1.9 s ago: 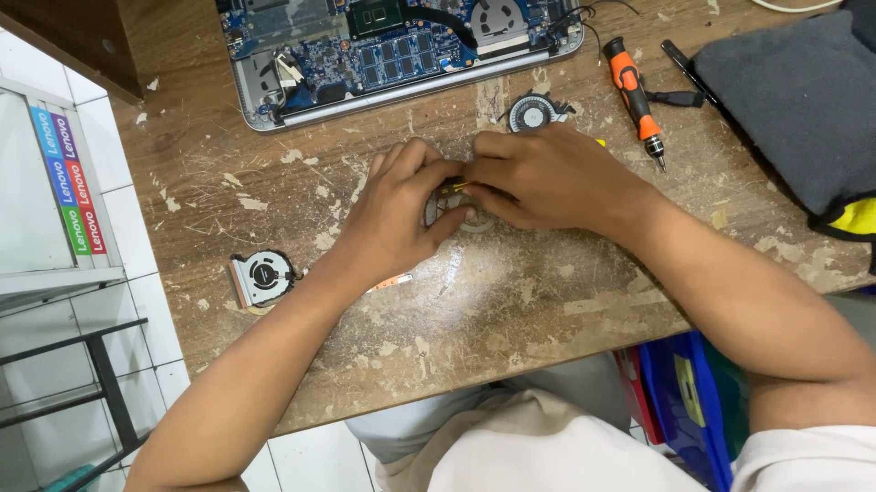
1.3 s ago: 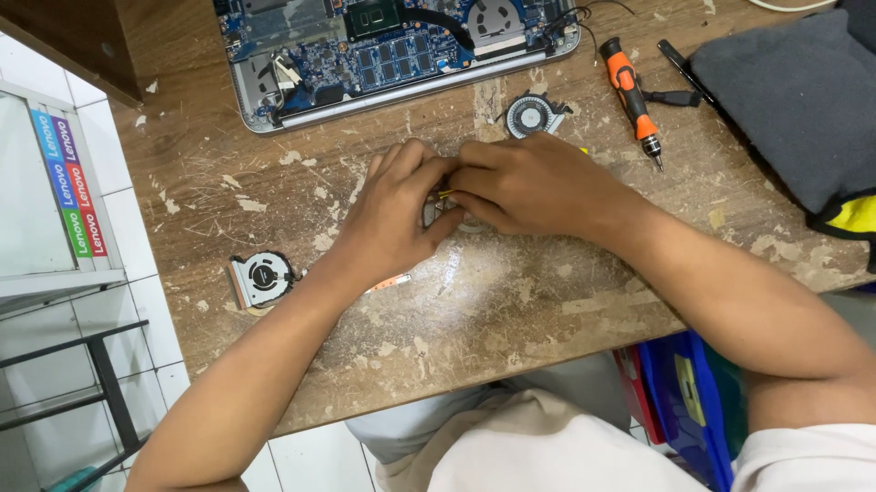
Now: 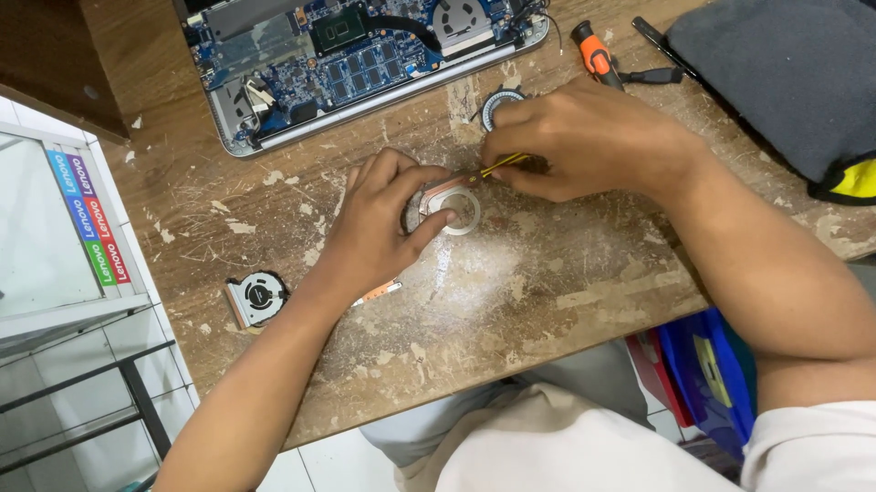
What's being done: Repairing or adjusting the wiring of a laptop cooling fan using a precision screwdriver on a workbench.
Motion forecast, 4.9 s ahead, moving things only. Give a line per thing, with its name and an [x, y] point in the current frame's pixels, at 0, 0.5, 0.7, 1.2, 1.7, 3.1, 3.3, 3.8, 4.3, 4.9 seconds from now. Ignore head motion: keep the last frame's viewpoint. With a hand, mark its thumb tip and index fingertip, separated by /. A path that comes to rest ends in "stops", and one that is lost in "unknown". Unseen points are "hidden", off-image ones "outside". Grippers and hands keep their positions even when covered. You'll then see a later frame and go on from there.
small yellow-handled brush: [501, 164] [470, 176] [461, 182] [440, 192] [470, 163] [507, 159] [505, 162] [480, 172] [472, 176] [462, 181]
left hand: [452, 219]/[446, 175] [455, 220]/[447, 175] [455, 221]/[447, 174] [450, 217]/[441, 182] [451, 222]/[446, 175] [439, 203]/[445, 172] [438, 203]/[446, 173] [435, 203]/[445, 173] [434, 209]/[444, 171] [428, 203]/[441, 179]
right hand: [503, 169]/[490, 162] [482, 174]/[484, 167] [475, 178]/[473, 173] [462, 191]/[458, 196] [477, 162]/[493, 157] [518, 167]/[506, 156] [518, 166]/[503, 160] [496, 171]/[486, 168] [487, 176]/[480, 173] [480, 180]/[478, 183]

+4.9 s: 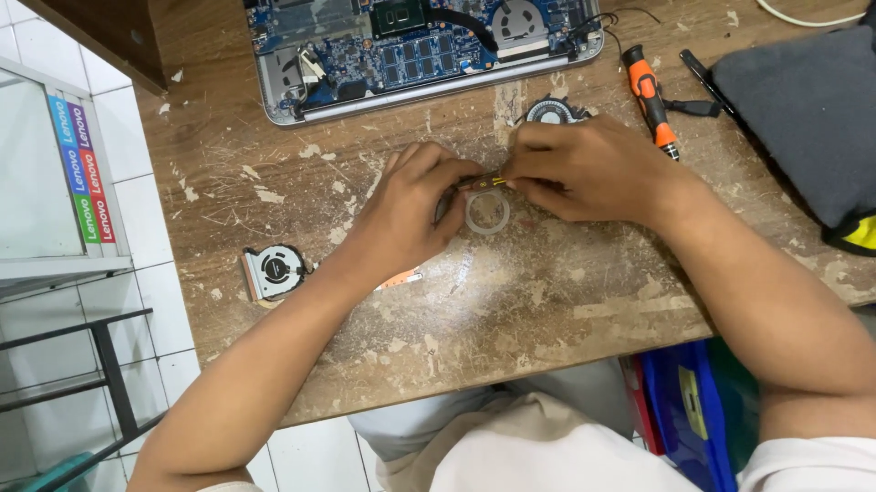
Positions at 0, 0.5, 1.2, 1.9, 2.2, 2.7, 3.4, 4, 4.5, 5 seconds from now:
small yellow-handled brush: [500, 180] [486, 184] [466, 197] [487, 191] [484, 191] [492, 182] [480, 186] [487, 184] [509, 183] [499, 183]
left hand: [461, 197]/[478, 175] [466, 207]/[477, 174] [469, 211]/[477, 174] [466, 215]/[478, 179] [468, 219]/[476, 181] [473, 221]/[475, 177] [477, 219]/[479, 176] stops
right hand: [518, 181]/[514, 184] [511, 186]/[502, 186] [500, 199]/[480, 198] [507, 196]/[501, 185] [508, 194]/[508, 193] [506, 189]/[514, 187] [499, 181]/[505, 189] [506, 185]/[516, 186] [516, 182]/[529, 173] [514, 171]/[532, 176]

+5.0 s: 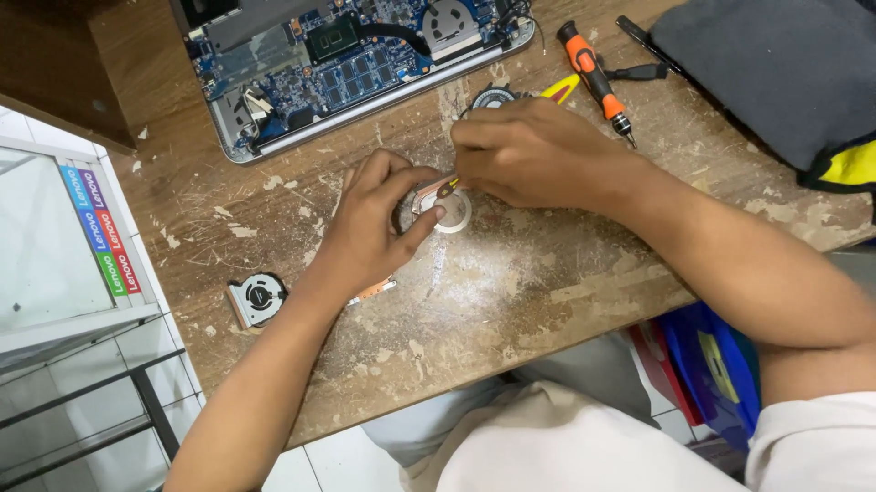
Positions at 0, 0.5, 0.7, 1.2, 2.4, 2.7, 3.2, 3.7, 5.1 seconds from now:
small yellow-handled brush: [454, 183] [468, 175] [460, 179] [459, 173] [464, 181] [460, 180] [453, 183] [445, 182] [432, 195]
right hand: [468, 168]/[485, 171] [476, 177]/[487, 165] [470, 175]/[479, 171] [460, 165]/[488, 165] [473, 183]/[484, 176] [483, 154]/[500, 170] [460, 184]/[472, 177] [463, 164]/[469, 178] [457, 191]/[452, 196]

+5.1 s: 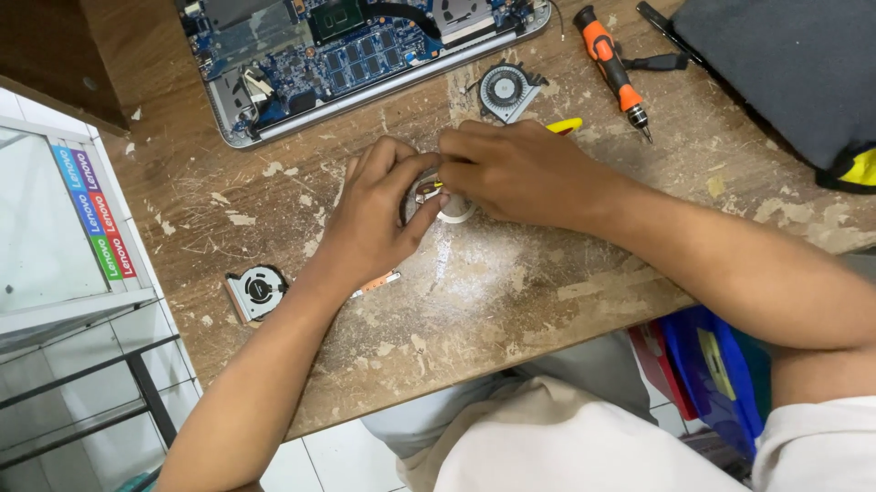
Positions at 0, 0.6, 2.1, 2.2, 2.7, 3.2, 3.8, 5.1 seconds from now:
small yellow-handled brush: [438, 184] [445, 187] [470, 169] [475, 167] [492, 191] [493, 197] [483, 206] [464, 173]
left hand: [440, 202]/[440, 164] [456, 223]/[444, 165] [458, 228]/[445, 163] [459, 228]/[444, 163] [459, 228]/[444, 162] [433, 221]/[445, 160] [432, 221]/[445, 161] [432, 237]/[447, 162]
right hand: [464, 180]/[458, 185] [469, 183]/[465, 191] [492, 163]/[490, 168] [497, 164]/[495, 170] [517, 187]/[520, 197] [515, 192]/[516, 203] [499, 204]/[502, 212] [485, 171]/[485, 177]

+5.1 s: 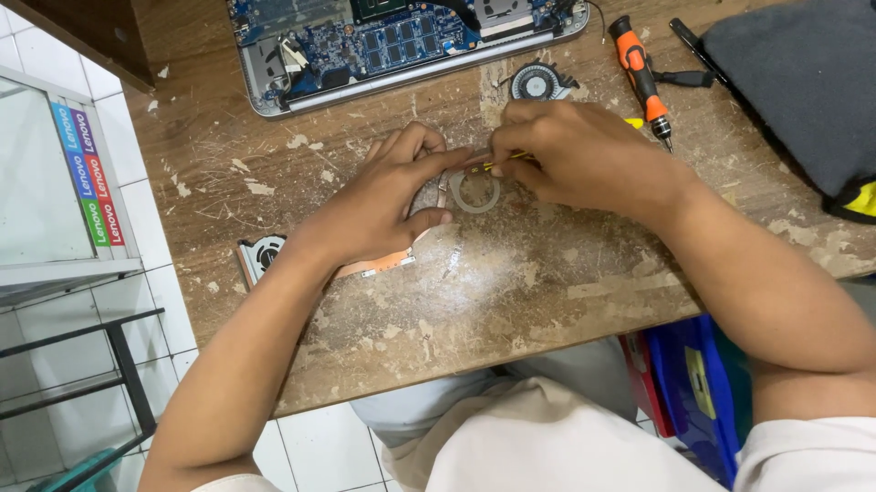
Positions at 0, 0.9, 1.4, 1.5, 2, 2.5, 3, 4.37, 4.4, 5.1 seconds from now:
small yellow-handled brush: [491, 164] [520, 168] [513, 194] [510, 197] [476, 183] [486, 167] [503, 163] [454, 171] stops
right hand: [512, 164]/[511, 170] [541, 167]/[541, 179] [532, 194]/[533, 203] [529, 191]/[530, 204] [497, 182]/[491, 181] [507, 164]/[506, 169] [523, 160]/[523, 169] [474, 183]/[477, 175] [475, 182]/[476, 173] [480, 176]/[477, 183]

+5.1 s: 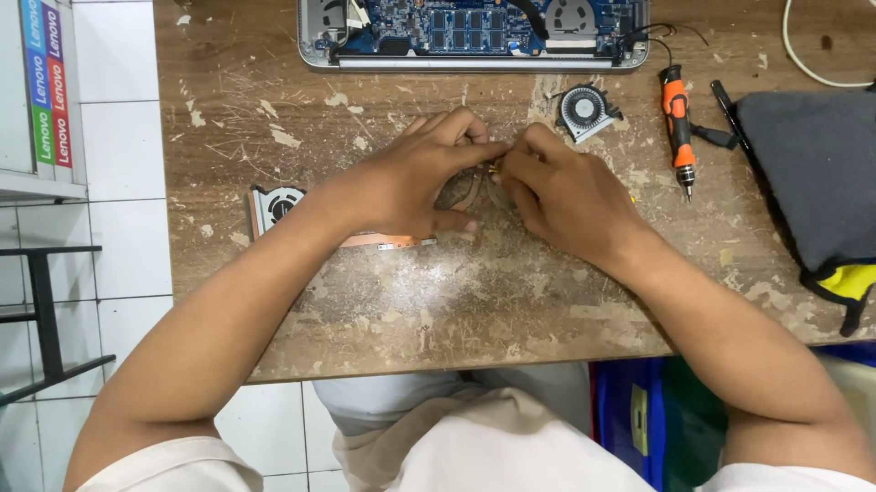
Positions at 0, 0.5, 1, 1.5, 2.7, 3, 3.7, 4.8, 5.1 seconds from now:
small yellow-handled brush: [493, 171] [481, 196] [497, 176] [553, 158] [542, 178] [527, 170] [525, 168] [533, 165] [522, 167]
left hand: [473, 233]/[507, 143] [469, 236]/[513, 148] [469, 235]/[511, 148] [478, 229]/[523, 149] [484, 208]/[511, 154] [484, 208]/[511, 153] [490, 206]/[508, 154] stops
right hand: [513, 179]/[508, 184] [496, 202]/[497, 210] [513, 180]/[520, 188] [574, 162]/[567, 169] [565, 184]/[558, 183] [541, 170]/[551, 172] [541, 168]/[553, 173] [549, 166]/[550, 173] [541, 169]/[543, 177]

